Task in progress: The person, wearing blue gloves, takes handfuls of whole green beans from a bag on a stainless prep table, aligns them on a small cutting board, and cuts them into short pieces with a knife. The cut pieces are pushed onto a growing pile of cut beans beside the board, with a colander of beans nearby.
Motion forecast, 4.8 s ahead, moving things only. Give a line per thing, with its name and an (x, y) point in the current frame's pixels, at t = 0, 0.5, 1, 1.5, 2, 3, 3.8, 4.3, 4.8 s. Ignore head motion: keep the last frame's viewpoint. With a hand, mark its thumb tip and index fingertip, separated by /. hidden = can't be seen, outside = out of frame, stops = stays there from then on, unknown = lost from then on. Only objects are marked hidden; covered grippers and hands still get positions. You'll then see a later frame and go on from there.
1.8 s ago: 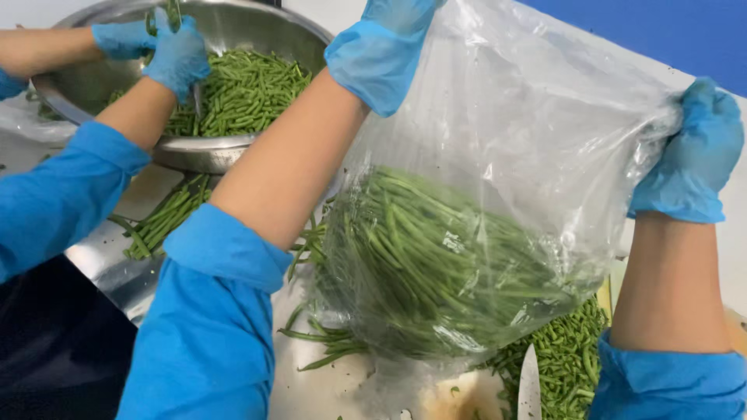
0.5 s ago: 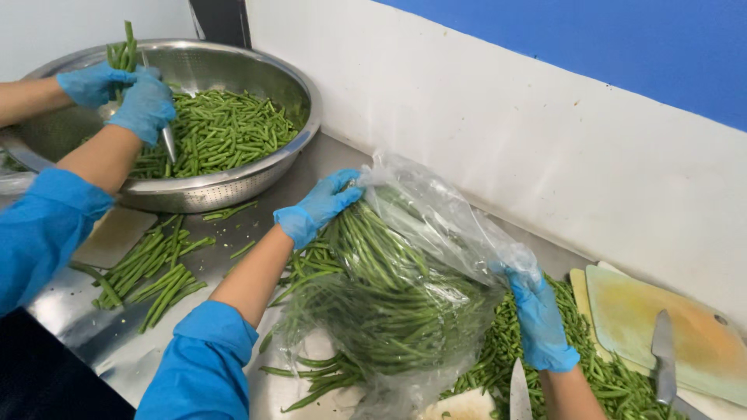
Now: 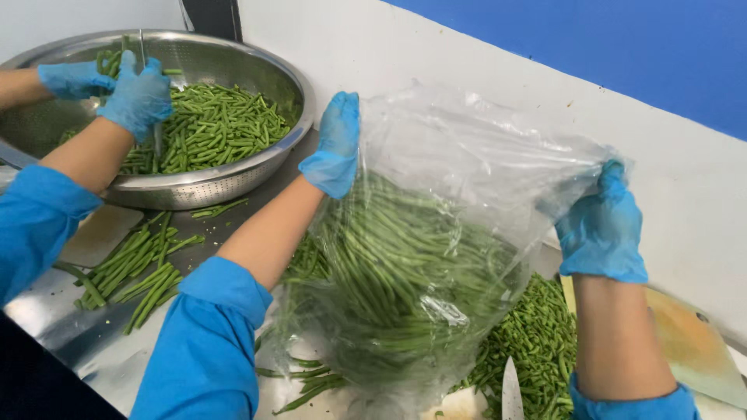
clear plastic bag of green beans: (420, 251) (432, 228) (395, 249) stops
small stained white cutting board: (455, 407) (455, 407) (455, 407) (455, 407) (455, 407) (455, 407) (455, 407) outside (332, 337)
large steel chef's knife: (511, 394) (511, 394) (511, 394) (511, 394) (511, 394) (511, 394) outside outside outside
right hand: (618, 156)/(588, 138) (643, 89)/(609, 84) (435, 221)/(481, 189) (436, 232)/(442, 205) (387, 239)/(399, 198) outside/(475, 382) outside outside outside

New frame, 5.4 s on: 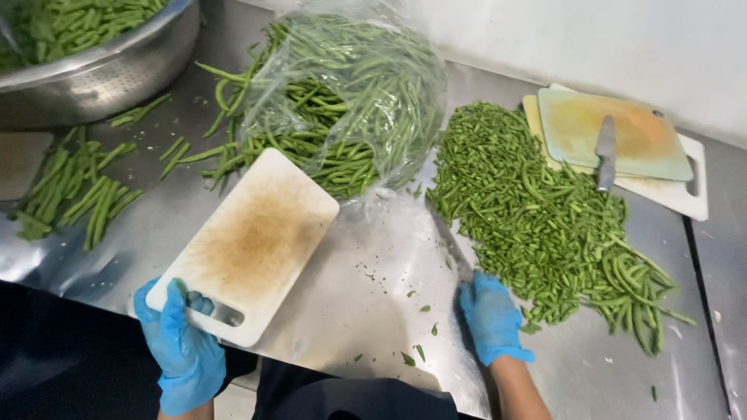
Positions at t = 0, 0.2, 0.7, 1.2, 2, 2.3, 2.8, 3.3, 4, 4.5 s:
small stained white cutting board: (251, 243) (277, 254) (227, 240) (382, 297) (414, 268) stops
large steel chef's knife: (459, 259) (514, 251) (426, 321) (510, 244) (609, 232) (613, 232) (590, 239) (489, 264) (478, 220) (476, 230)
small bunch of green beans: (271, 209) (271, 209) (271, 209) (271, 209) (258, 211) (265, 218) (276, 231) (419, 284) (429, 252) (428, 254)
left hand: (169, 290)/(164, 285) (193, 286)/(191, 281) (135, 303)/(139, 292) (323, 267)/(323, 263) (300, 222)/(278, 194) (284, 222)/(278, 197) (281, 234)/(281, 225) (403, 301)/(413, 287) (396, 287)/(391, 284) (418, 284)/(414, 281)
right hand: (463, 287)/(472, 284) (509, 287)/(514, 289) (445, 362)/(447, 351) (516, 260)/(525, 257) (583, 230)/(590, 222) (581, 241)/(595, 228) (564, 268)/(579, 246) (467, 293)/(457, 289) (435, 284)/(453, 249) (440, 290)/(455, 254)

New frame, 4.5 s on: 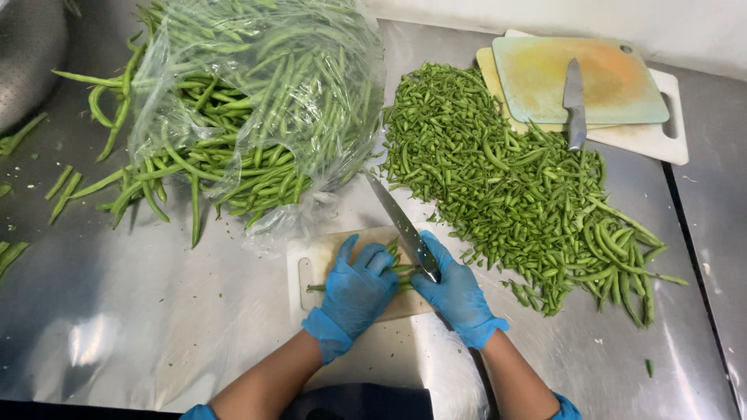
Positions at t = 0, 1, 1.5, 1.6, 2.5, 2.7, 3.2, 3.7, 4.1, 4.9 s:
large steel chef's knife: (418, 247) (418, 236) (413, 253) (411, 250) (412, 260) (411, 255) (404, 261) (393, 244) (456, 223) (433, 237)
small bunch of green beans: (371, 276) (376, 275) (378, 275) (376, 273) (369, 273) (370, 275) (368, 276) (363, 277) (332, 291) (363, 259)
left hand: (391, 277)/(387, 275) (392, 294)/(393, 262) (390, 290)/(394, 260) (388, 287)/(391, 262) (391, 284)/(391, 259) (390, 286)/(392, 260) (396, 283)/(393, 262) (396, 278)/(397, 262) (378, 272)/(387, 242) (360, 248)/(364, 218)
right hand: (417, 278)/(429, 236) (426, 272)/(426, 237) (431, 281)/(422, 234) (429, 284)/(422, 232) (421, 300)/(428, 268) (421, 294)/(428, 262) (420, 310)/(425, 280) (410, 291)/(416, 267) (454, 254)/(463, 248) (391, 275)/(384, 247)

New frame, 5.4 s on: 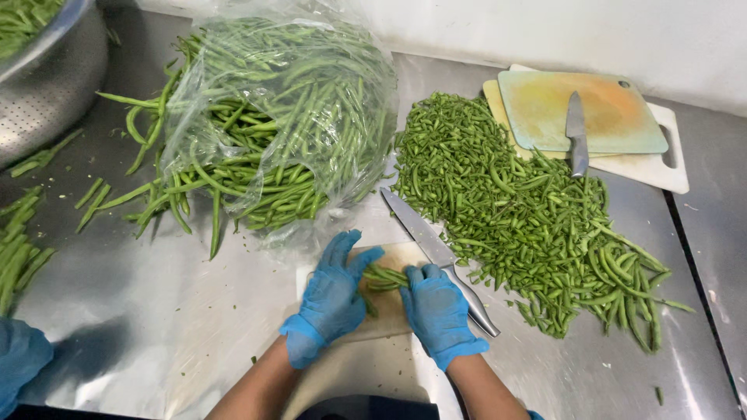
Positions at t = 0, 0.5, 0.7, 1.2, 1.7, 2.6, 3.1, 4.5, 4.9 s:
large steel chef's knife: (439, 257) (439, 257) (439, 257) (439, 257) (439, 257) (419, 273) (399, 284) (448, 269) (445, 275)
small bunch of green beans: (381, 281) (392, 293) (395, 293) (388, 298) (390, 295) (371, 291) (361, 292) hidden hidden
left hand: (356, 288)/(371, 256) (381, 300)/(391, 274) (378, 309)/(391, 274) (381, 309)/(392, 281) (383, 304)/(393, 287) (385, 294)/(385, 294) (386, 292)/(391, 289) (197, 206)/(199, 178) (317, 195)/(312, 170)
right hand: (402, 288)/(408, 270) (394, 302)/(399, 265) (411, 314)/(419, 269) (406, 307)/(396, 286) (398, 309)/(395, 273) (435, 321)/(446, 292) (411, 323)/(420, 317) (462, 281)/(457, 294) (457, 287)/(450, 297)

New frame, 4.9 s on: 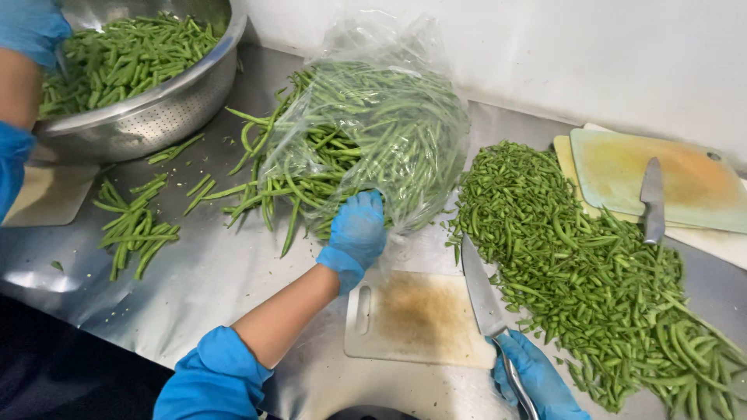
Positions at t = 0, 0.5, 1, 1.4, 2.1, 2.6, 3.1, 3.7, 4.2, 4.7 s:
large steel chef's knife: (490, 321) (483, 322) (482, 317) (480, 316) (479, 317) (482, 316) (518, 324) stops
large handful of green beans: hidden hidden hidden (357, 210) (353, 212) (332, 224) (388, 282) (447, 289) (434, 282) (440, 303)
left hand: (376, 219)/(376, 196) (377, 216)/(379, 192) (394, 217)/(388, 195) (377, 211)/(384, 189) (367, 223)/(364, 210) (320, 253)/(320, 242) (381, 322)/(396, 298) (448, 332)/(464, 298) (445, 324)/(449, 309) (440, 334)/(446, 319)
right hand: (500, 336)/(492, 346) (491, 338)/(481, 345) (488, 332)/(480, 344) (485, 329)/(476, 338) (481, 326)/(472, 332) (486, 333)/(482, 340) (448, 339)/(458, 291) (422, 297)/(425, 266) (475, 287)/(510, 263) (450, 319)/(465, 296)

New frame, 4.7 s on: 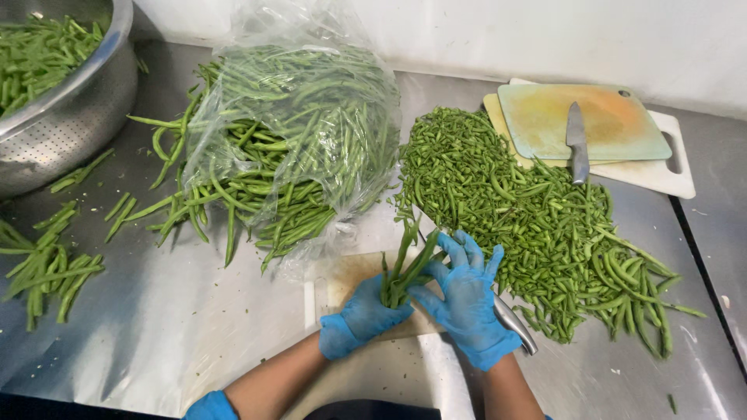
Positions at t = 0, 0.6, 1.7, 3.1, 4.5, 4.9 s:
large handful of green beans: (403, 278) (386, 257) (415, 283) (384, 271) (360, 274) (361, 282)
left hand: (408, 306)/(412, 291) (400, 289)/(408, 272) (421, 309)/(421, 277) (405, 297)/(405, 265) (401, 287)/(397, 263) (404, 285)/(403, 269)
right hand: (414, 290)/(424, 266) (489, 273)/(506, 272) (380, 309)/(406, 258) (402, 276)/(398, 245) (383, 309)/(374, 269) (389, 301)/(395, 253)

